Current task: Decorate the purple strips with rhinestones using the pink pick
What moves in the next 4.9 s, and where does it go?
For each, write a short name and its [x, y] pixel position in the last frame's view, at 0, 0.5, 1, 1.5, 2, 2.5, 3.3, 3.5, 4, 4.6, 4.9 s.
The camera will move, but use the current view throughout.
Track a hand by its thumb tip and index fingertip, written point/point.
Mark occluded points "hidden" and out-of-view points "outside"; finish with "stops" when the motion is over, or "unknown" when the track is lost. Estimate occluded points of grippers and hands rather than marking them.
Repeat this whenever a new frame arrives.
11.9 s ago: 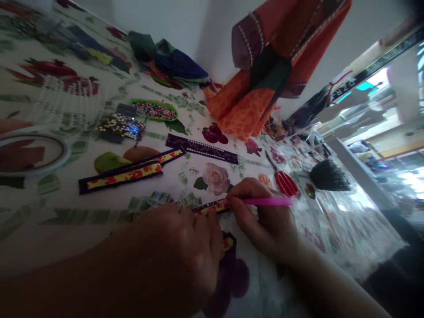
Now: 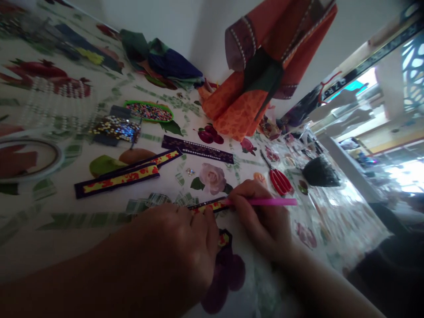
pink rhinestone pick: [260, 202] [256, 202] [255, 202] [253, 203] [254, 203] [252, 203] [254, 201] [250, 200] [271, 188] [292, 191] [285, 188]
left hand: [201, 232]/[211, 214] [197, 244]/[213, 229] [199, 242]/[213, 228] [192, 244]/[211, 229] [188, 246]/[210, 233] [190, 244]/[210, 231] [205, 233]/[212, 215] [207, 233]/[211, 215] [213, 234]/[207, 223] [228, 273]/[222, 243] [235, 278]/[221, 236]
right hand: [233, 201]/[230, 204] [228, 203]/[226, 204] [229, 202]/[226, 203] [227, 203]/[224, 205] [228, 202]/[225, 204] [227, 203]/[224, 204] [231, 200]/[227, 203] [227, 199]/[224, 202] [251, 183]/[246, 196] [267, 185]/[260, 197] [261, 183]/[255, 196]

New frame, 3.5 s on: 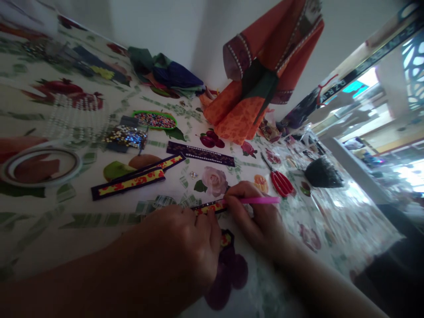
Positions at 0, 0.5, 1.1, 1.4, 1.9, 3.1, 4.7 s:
pink rhinestone pick: [250, 201] [271, 189] [291, 191] [283, 188] [315, 197] [227, 165] [225, 164]
left hand: [211, 233]/[214, 216] [216, 234]/[211, 223] [230, 268]/[225, 242] [238, 273]/[223, 235] [235, 269]/[222, 231] [228, 263]/[215, 242] [228, 261]/[213, 240]
right hand: [229, 200]/[226, 202] [252, 184]/[247, 197] [267, 186]/[260, 197] [260, 184]/[255, 196] [275, 189]/[271, 195] [207, 168]/[207, 176] [205, 167]/[204, 177]

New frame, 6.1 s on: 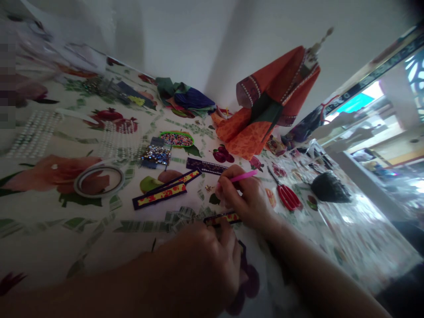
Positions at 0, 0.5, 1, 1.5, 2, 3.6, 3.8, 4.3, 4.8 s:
pink rhinestone pick: [237, 178] [235, 178] [239, 177] [263, 178] [269, 216] [271, 215] [280, 220] [278, 220] [276, 231]
left hand: [238, 263]/[227, 245] [241, 270]/[227, 256] unknown
right hand: [220, 180]/[221, 190] [218, 181]/[219, 191] [221, 178]/[222, 188] [241, 178]/[239, 190] [246, 213]/[244, 217] [250, 212]/[246, 217] [255, 215]/[248, 218] [255, 214]/[249, 218] [250, 214]/[242, 209]

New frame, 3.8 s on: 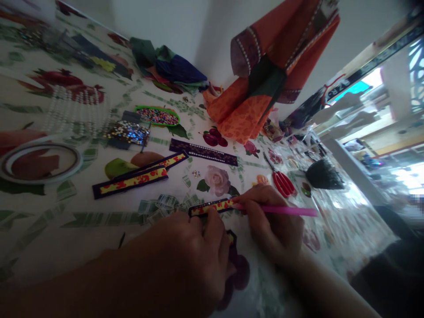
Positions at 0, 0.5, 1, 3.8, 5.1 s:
pink rhinestone pick: [274, 209] [272, 208] [270, 222] [229, 163] [235, 163]
left hand: [230, 249]/[218, 232] [233, 258]/[222, 238] [230, 255]/[220, 232] unknown
right hand: [246, 203]/[238, 207] [247, 202]/[240, 207] [241, 203]/[231, 197] [207, 169]/[205, 177] [210, 167]/[209, 177]

